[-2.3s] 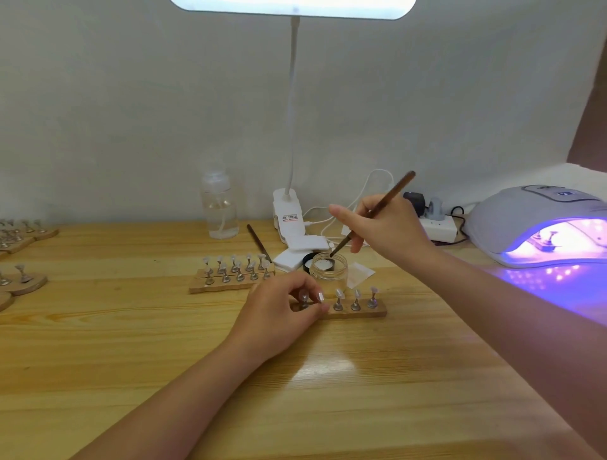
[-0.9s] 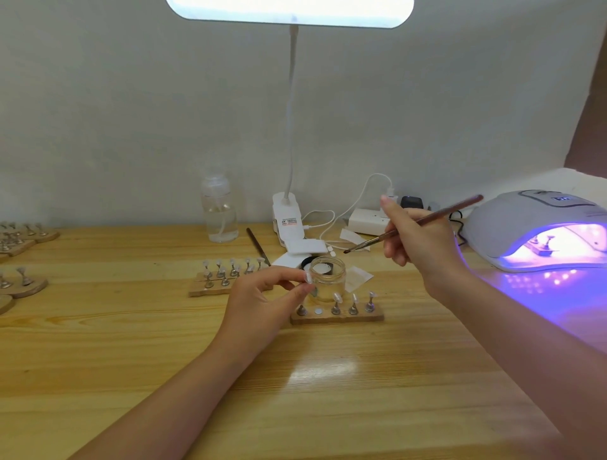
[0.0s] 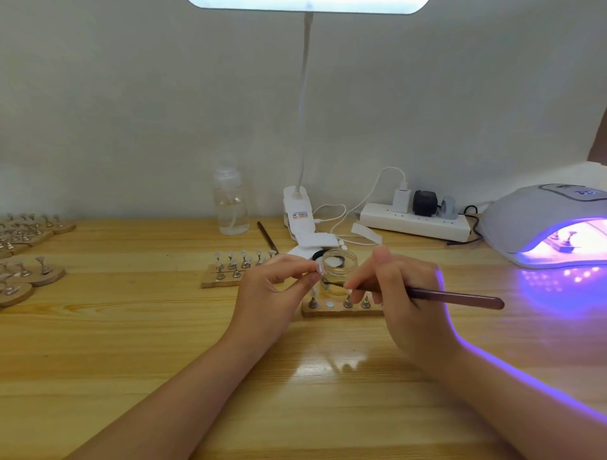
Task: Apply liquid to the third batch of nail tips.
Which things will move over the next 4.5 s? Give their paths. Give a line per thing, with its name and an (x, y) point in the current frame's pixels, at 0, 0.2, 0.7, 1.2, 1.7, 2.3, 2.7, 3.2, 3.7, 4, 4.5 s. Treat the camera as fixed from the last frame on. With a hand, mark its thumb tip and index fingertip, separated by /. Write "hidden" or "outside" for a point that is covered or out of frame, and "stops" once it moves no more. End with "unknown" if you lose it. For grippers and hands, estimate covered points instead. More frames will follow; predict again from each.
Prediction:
brown-handled nail brush: (414, 293) (404, 294) (411, 296) (409, 291) (401, 290) (405, 290) (398, 290) (416, 287) (408, 287) (407, 287) (409, 282)
right hand: (377, 245)/(341, 283) (374, 246)/(339, 274) (377, 246)/(341, 276) (375, 245)/(340, 280) (370, 243)/(335, 266) (371, 242)/(339, 267) (364, 245)/(337, 274) (378, 240)/(346, 278) (373, 240)/(344, 278) (375, 240)/(343, 278) (379, 237)/(343, 271)

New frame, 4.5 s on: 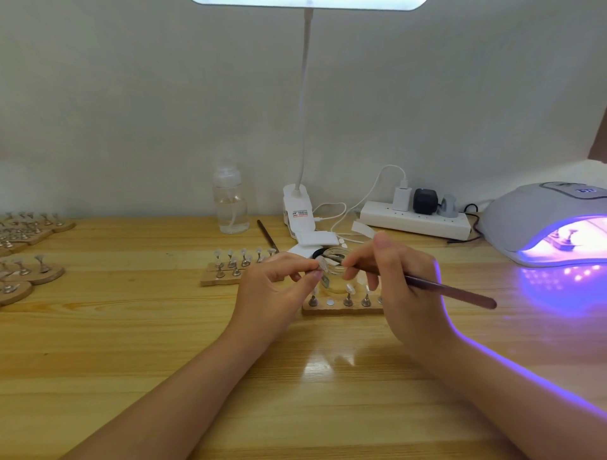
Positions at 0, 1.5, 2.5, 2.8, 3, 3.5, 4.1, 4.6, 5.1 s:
brown-handled nail brush: (410, 280) (405, 295) (403, 289) (404, 287) (412, 288) (414, 286) (414, 285) (411, 288) (406, 285)
right hand: (379, 235)/(344, 269) (374, 245)/(340, 272) (373, 242)/(337, 271) (368, 240)/(337, 275) (379, 240)/(341, 272) (375, 239)/(341, 278) (373, 236)/(341, 277) (370, 240)/(339, 281) (371, 239)/(339, 273)

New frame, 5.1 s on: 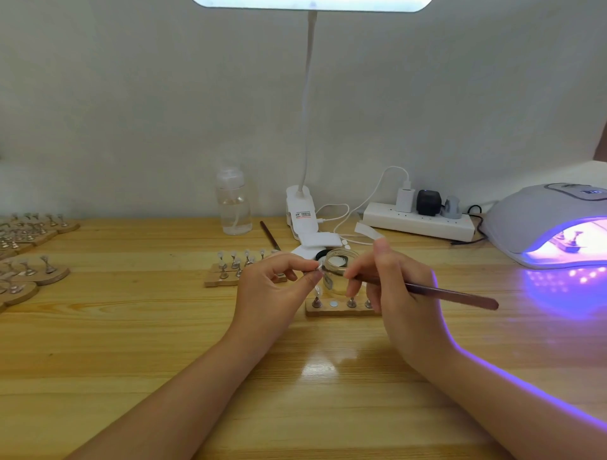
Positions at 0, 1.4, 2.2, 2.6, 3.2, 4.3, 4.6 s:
brown-handled nail brush: (411, 287) (415, 286) (415, 287) (443, 272) (446, 269) (441, 273) (438, 275)
nail tip on metal stand: (325, 275) (328, 274) (327, 274) (328, 274) (338, 295) (330, 299) (318, 301)
five-slot wooden nail holder: (352, 309) (352, 309) (352, 309) (352, 309) (352, 309) (349, 311) (339, 312)
left hand: (324, 273)/(324, 267) (323, 271)/(335, 255) (326, 271)/(334, 255) (333, 269)/(335, 259) (345, 296)/(337, 275) (342, 312)/(336, 290) (341, 310)/(337, 289)
right hand: (376, 241)/(343, 275) (374, 239)/(343, 276) (380, 240)/(343, 280) (422, 228)/(380, 250) (433, 232)/(390, 250) (421, 233)/(384, 258) (418, 236)/(380, 260)

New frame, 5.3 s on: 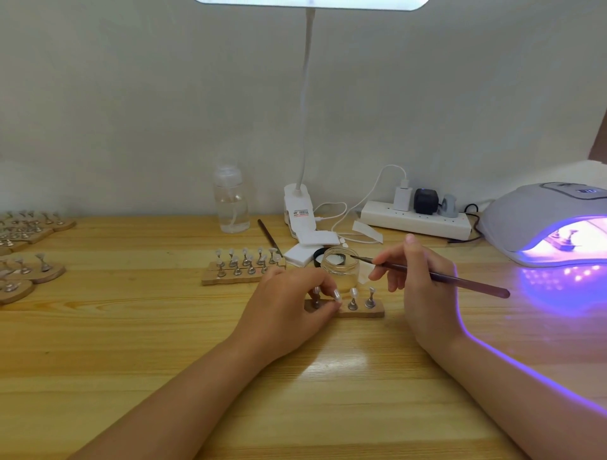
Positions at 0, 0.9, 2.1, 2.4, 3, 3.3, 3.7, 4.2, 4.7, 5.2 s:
brown-handled nail brush: (431, 275) (421, 229) (406, 211) (423, 207) (401, 271) (400, 270) (412, 260) (409, 259) (401, 262) (418, 258)
nail tip on metal stand: (337, 299) (328, 278) (327, 274) (326, 273) stops
left hand: (344, 302)/(342, 296) (333, 279)/(337, 274) (332, 277)/(337, 270) (327, 274)/(334, 269) (320, 270)/(326, 256) stops
right hand: (406, 235)/(373, 260) (377, 204)/(397, 233) (370, 195)/(391, 229) (389, 178)/(389, 209) (364, 225)/(334, 261) (360, 224)/(334, 263) (371, 219)/(344, 265) (375, 210)/(340, 260) (368, 212)/(335, 257) (385, 206)/(350, 253)

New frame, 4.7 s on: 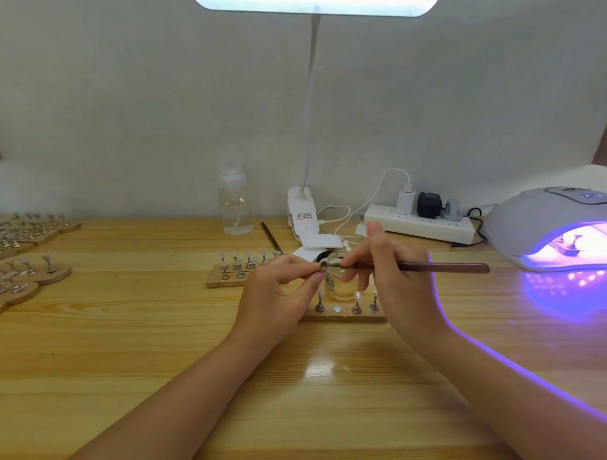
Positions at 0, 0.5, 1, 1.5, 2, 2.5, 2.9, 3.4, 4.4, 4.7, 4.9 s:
brown-handled nail brush: (406, 267) (423, 262) (403, 283) (401, 278) (410, 272) (412, 270) (411, 268) (408, 269) (404, 269) (417, 266) (406, 271)
left hand: (324, 275)/(332, 261) (323, 271)/(329, 259) (321, 272)/(325, 263) (321, 273)/(325, 264) (323, 273)/(325, 266) (323, 275)/(325, 266) (325, 275)/(327, 265) (321, 273)/(323, 266) (322, 274)/(325, 267) (319, 268)/(323, 253) (319, 268)/(321, 249)
right hand: (374, 216)/(340, 261) (390, 211)/(355, 258) (359, 236)/(333, 269) (364, 227)/(338, 263) (373, 220)/(340, 260) (376, 218)/(342, 262) (378, 224)/(343, 269) (377, 225)/(342, 267) (369, 227)/(337, 269) (384, 221)/(349, 258) (370, 225)/(340, 255)

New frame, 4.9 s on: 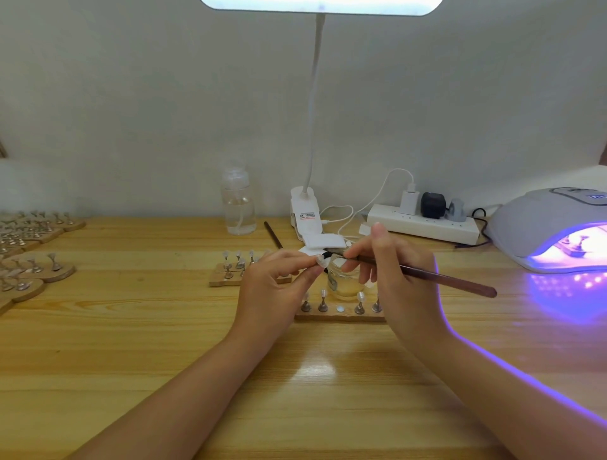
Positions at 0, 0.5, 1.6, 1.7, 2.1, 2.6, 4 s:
brown-handled nail brush: (411, 271) (416, 268) (415, 272) (406, 274) (413, 269) (411, 272) (412, 296)
nail tip on metal stand: (328, 271) (328, 273) (327, 272) (327, 271) (328, 273) (328, 273) (362, 277)
left hand: (322, 268)/(324, 249) (323, 271)/(323, 248) (323, 268)/(325, 250) (323, 269)/(325, 252) (322, 268)/(331, 257) (323, 271)/(331, 258) (350, 314)/(342, 281)
right hand: (374, 225)/(344, 254) (380, 218)/(346, 269) (377, 222)/(344, 269) (369, 222)/(339, 262) (369, 222)/(343, 270) (363, 225)/(343, 272) (355, 277)/(361, 258)

